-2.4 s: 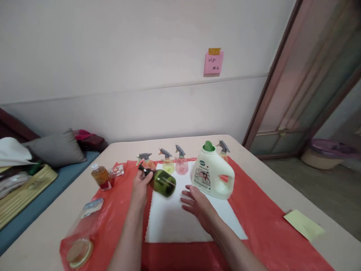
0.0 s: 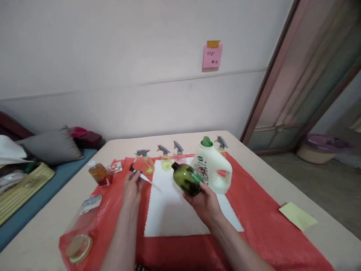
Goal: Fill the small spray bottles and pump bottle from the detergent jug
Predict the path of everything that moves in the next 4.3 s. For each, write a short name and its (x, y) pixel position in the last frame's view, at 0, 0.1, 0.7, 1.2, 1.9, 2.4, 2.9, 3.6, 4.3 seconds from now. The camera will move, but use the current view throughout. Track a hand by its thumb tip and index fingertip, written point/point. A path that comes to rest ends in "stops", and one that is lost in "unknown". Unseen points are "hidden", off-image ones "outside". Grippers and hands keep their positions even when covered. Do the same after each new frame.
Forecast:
dark green pump bottle: (187, 179) (188, 178) (182, 183) (171, 178) (182, 184) (183, 187) stops
black pump head with tube: (135, 172) (150, 176) hidden hidden (161, 188) stops
pale green detergent jug: (211, 168) (211, 168) (211, 168) (210, 166) (244, 176) (258, 178) (263, 178) stops
left hand: (142, 171)/(140, 173) (155, 179)/(150, 180) (183, 186)/(177, 169) (175, 178)/(166, 167) (190, 196)/(178, 174) (189, 200)/(180, 179) (189, 202)/(182, 181) stops
right hand: (198, 181)/(194, 173) (200, 179)/(193, 173) (196, 178)/(183, 180) (210, 166)/(214, 161) (221, 179)/(232, 153) (228, 185)/(236, 157) (227, 189)/(234, 158) (226, 187)/(232, 159) (225, 187)/(228, 161)

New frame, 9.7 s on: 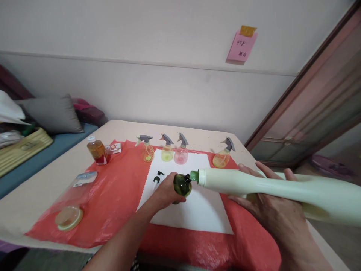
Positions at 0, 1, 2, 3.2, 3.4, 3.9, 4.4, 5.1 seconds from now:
dark green pump bottle: (182, 184) (182, 180) (166, 166) (191, 177) (189, 177) (181, 181) (184, 178) (178, 181)
black pump head with tube: (159, 177) (159, 177) hidden (159, 173) (148, 158) (136, 154) (163, 162) (164, 159)
pale green detergent jug: (277, 190) (263, 185) (203, 167) (209, 165) stops
left hand: (185, 200)/(182, 179) (187, 195)/(181, 171) (170, 168)/(162, 156) (161, 177)/(156, 175) (155, 161)/(152, 162) (143, 154)/(141, 156) (170, 166)/(167, 160) (165, 162)/(162, 154)
right hand: (231, 190)/(240, 166) (233, 187)/(245, 165) (214, 173)/(215, 173) (202, 177)/(189, 173) (200, 177)/(190, 173) (189, 181)/(187, 175) (190, 182)/(194, 171) (188, 179)/(179, 177)

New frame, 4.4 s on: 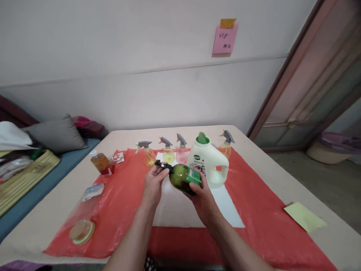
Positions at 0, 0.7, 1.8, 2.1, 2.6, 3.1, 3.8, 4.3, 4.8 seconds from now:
dark green pump bottle: (185, 178) (181, 182) (177, 193) (175, 192) (176, 192) (175, 188) (175, 193) (179, 197) (256, 170)
black pump head with tube: (162, 166) (164, 163) (162, 162) (162, 161) (159, 163) (159, 160) (158, 164) (170, 170) (272, 139)
left hand: (169, 169)/(166, 163) (163, 165)/(160, 158) (166, 170)/(169, 167) (165, 168)/(168, 164) (163, 166)/(169, 164) (162, 165)/(169, 165) (164, 169)/(169, 168) (177, 179)/(178, 173) (173, 171)/(176, 168)
right hand: (191, 182)/(195, 170) (189, 178)/(181, 177) (186, 182)/(169, 196) (186, 182)/(170, 194) (188, 182)/(170, 196) (186, 183)/(175, 185) (186, 183)/(175, 195) (178, 212)/(184, 172) (243, 176)/(246, 151)

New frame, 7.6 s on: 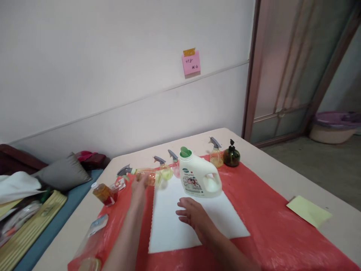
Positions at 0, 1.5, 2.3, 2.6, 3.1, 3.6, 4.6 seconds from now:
pale green detergent jug: (198, 175) (198, 175) (198, 175) (198, 175) (195, 175) (206, 173) (238, 173)
ribbed clear yellow spray bottle: (148, 178) (179, 200) (185, 189) (172, 195) (165, 193) (169, 195) (179, 199)
grey spray head with pale trigger: (125, 172) (113, 198) (164, 198) (163, 198) (162, 197) stops
left hand: (148, 172)/(146, 171) (112, 191)/(123, 190) (167, 194)/(162, 196) (176, 197)/(169, 184) (170, 191)/(162, 183) (178, 202)/(170, 184) (185, 212)/(181, 192)
right hand: (182, 198)/(179, 199) (190, 199)/(187, 193) (195, 191)/(188, 191) (189, 194)/(187, 191) (199, 171)/(202, 166) (200, 173)/(209, 154) (213, 191)/(213, 158)

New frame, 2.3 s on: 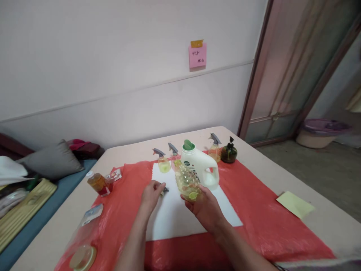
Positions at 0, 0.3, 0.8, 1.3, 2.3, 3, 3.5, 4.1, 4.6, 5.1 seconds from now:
pale green detergent jug: (200, 166) (200, 166) (196, 168) (210, 166) (249, 166) stops
ribbed clear yellow spray bottle: (187, 181) (174, 186) (168, 184) (172, 186) (181, 191) stops
left hand: (167, 185)/(162, 187) (179, 189)/(170, 176) (172, 183)/(162, 175) (179, 193)/(172, 176) (186, 203)/(182, 184) stops
right hand: (197, 184)/(189, 183) (191, 186)/(188, 184) (200, 165)/(202, 160) (202, 166)/(211, 149) (217, 183)/(220, 152) stops

